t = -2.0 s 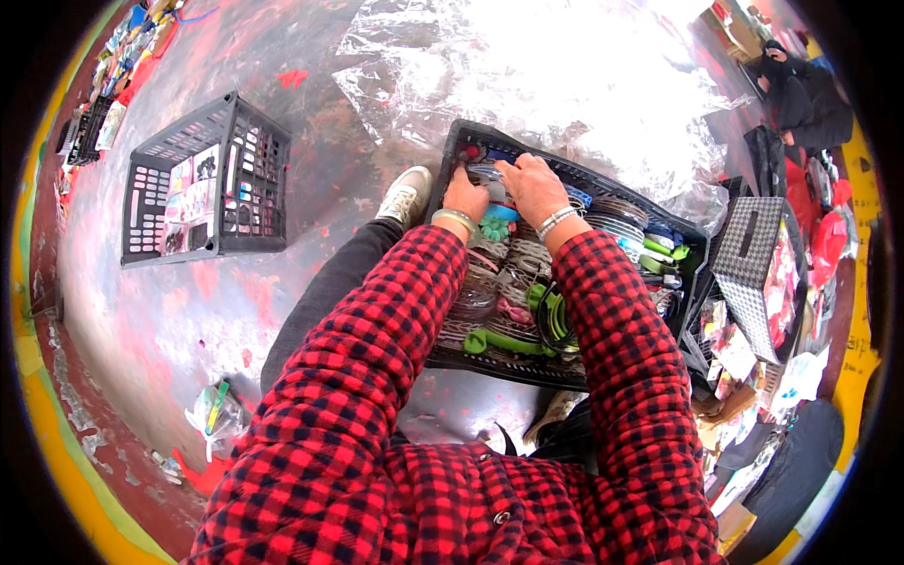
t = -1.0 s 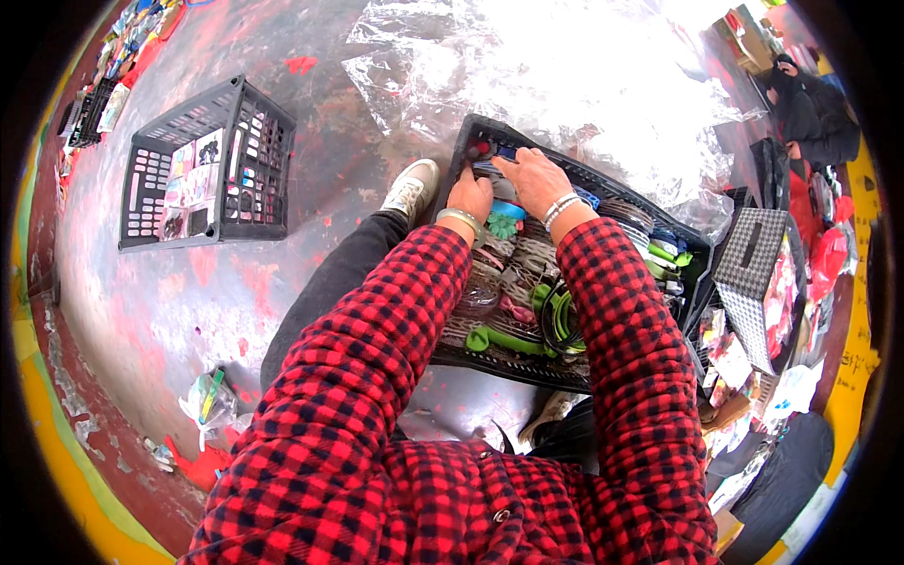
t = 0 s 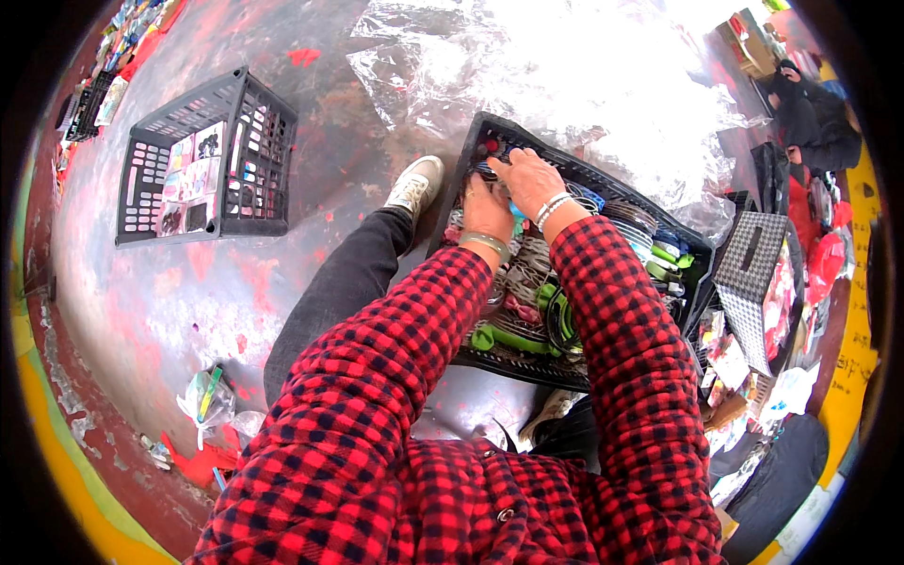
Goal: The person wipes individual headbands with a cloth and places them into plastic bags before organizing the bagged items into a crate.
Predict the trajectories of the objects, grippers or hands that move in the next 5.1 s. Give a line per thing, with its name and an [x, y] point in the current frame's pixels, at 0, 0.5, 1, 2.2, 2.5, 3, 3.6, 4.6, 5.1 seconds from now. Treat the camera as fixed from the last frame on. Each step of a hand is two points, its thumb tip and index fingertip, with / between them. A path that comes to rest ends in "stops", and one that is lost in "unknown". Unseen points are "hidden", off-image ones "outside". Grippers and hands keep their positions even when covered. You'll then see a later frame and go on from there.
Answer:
bunch of silver wire headbands: hidden hidden hidden [586, 317] [588, 321] [568, 312] [622, 258] [575, 189] [578, 191]
green headbands with bows: [557, 311] [557, 311] [557, 311] [557, 311] [588, 316] [570, 304] [581, 314] stops
bunch of gray headbands: [489, 172] [481, 171] [485, 171] [514, 174] stops
left hand: [496, 185]/[478, 173] [494, 181]/[470, 167] [483, 184]/[468, 169] [506, 195]/[499, 159] [516, 216]/[518, 193] [542, 287]/[552, 277] [588, 271]/[597, 238] [540, 182]/[541, 173] [538, 190]/[536, 182]
right hand: [512, 177]/[493, 161] [503, 180]/[494, 168] [500, 158]/[485, 148] [613, 217]/[611, 197] [633, 333]/[627, 309] [607, 340]/[601, 334] [630, 318]/[629, 311] [599, 227]/[609, 228] [602, 224]/[613, 222]

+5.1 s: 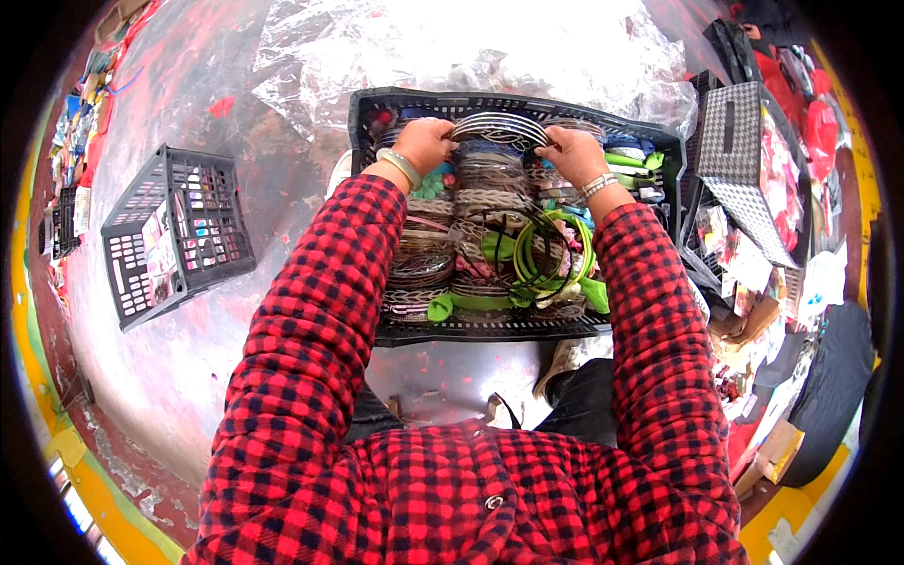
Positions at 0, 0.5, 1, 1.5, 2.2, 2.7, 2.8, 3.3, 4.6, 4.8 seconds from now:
bunch of silver wire headbands: [499, 126] [496, 136] [503, 139] [496, 128] [498, 132] [480, 145] [480, 149] [478, 145] stops
left hand: [453, 141]/[449, 134] [454, 149]/[450, 139] [459, 155]/[454, 143] [453, 135]/[450, 125] [458, 145]/[449, 133] [455, 162]/[454, 140] [450, 171]/[450, 151] [447, 178]/[446, 160] [434, 183]/[447, 158] [441, 185]/[447, 161]
right hand: [537, 151]/[550, 145] [537, 159]/[547, 152] [541, 160]/[551, 150] [536, 159]/[551, 156] [540, 162]/[552, 153] [498, 158]/[483, 137] [501, 155]/[487, 134] [492, 155]/[494, 139] [484, 155]/[470, 145] [473, 159]/[463, 151]

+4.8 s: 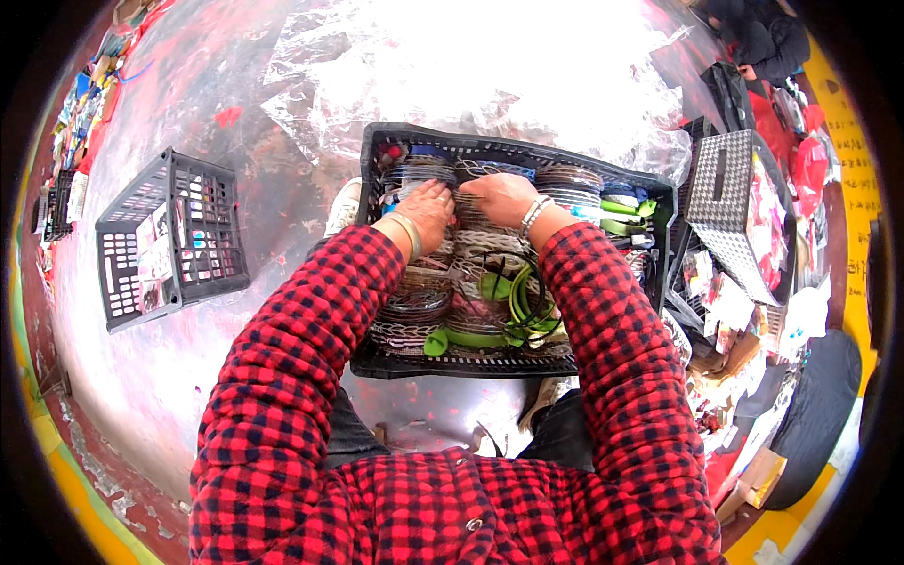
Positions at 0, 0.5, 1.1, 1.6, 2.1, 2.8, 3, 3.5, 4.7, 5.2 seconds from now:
bunch of silver wire headbands: [476, 186] [480, 186] [484, 186] [497, 185] [502, 186] [497, 187] [496, 185] stops
bunch of thin black headbands: [521, 287] [521, 287] [521, 287] [521, 287] [521, 287] [521, 287] [521, 287] [521, 287] [536, 295] [544, 232]
green headbands with bows: [535, 297] [535, 297] [535, 297] [535, 297] [535, 297] [535, 297] [535, 297] [535, 297] [560, 308] [558, 318]
left hand: [443, 222]/[450, 198] [440, 221]/[456, 194] [442, 216]/[454, 195] [457, 203]/[453, 183] [454, 200]/[454, 183] [465, 193]/[459, 188] [458, 195]/[453, 185] [479, 212]/[481, 180] [489, 316]/[496, 308] [495, 271]/[502, 269]
right hand: [477, 200]/[467, 191] [464, 202]/[467, 200] [512, 200]/[508, 171] [536, 201]/[540, 195] [536, 199]/[541, 188] [524, 203]/[528, 195] [523, 210]/[532, 196] [515, 227]/[521, 200] [572, 331]/[575, 327] [570, 245]/[570, 215]

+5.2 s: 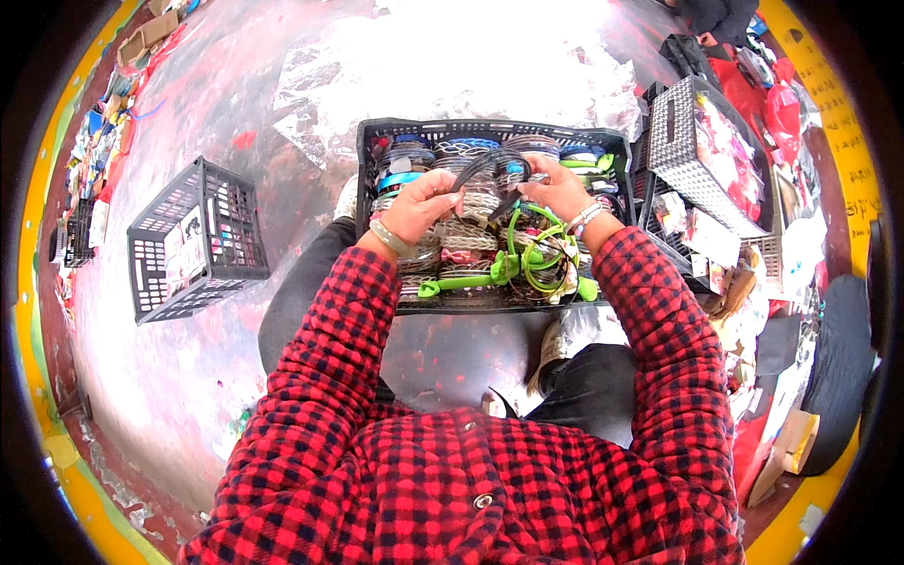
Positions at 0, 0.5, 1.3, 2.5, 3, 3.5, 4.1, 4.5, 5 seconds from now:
bunch of thin black headbands: [492, 167] [475, 174] [468, 173] [473, 179] [473, 184] [453, 183] [448, 178] [448, 181] hidden
left hand: [456, 198]/[461, 196] [441, 187]/[441, 175] [434, 181]/[432, 173] [441, 184]/[437, 182] [440, 194]/[437, 193] [438, 195]/[436, 184] [425, 201]/[435, 192] stops
right hand: [523, 183]/[520, 161] [517, 183]/[520, 183] [506, 171]/[508, 168] [510, 177]/[510, 177] [505, 183]/[502, 180] [456, 188]/[451, 184] [457, 175]/[456, 168] [455, 191]/[457, 188] [444, 186]/[443, 180]

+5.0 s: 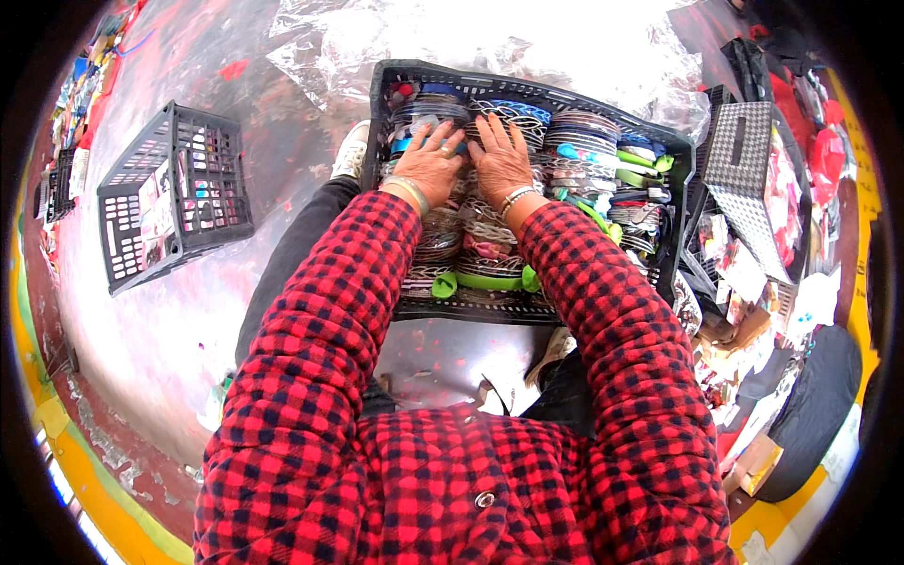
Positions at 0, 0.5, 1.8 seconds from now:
left hand: [453, 173]/[458, 160] [455, 172]/[462, 155] [484, 181]/[508, 144]
right hand: [478, 156]/[476, 146] [479, 147]/[475, 124] [538, 170]/[531, 167]

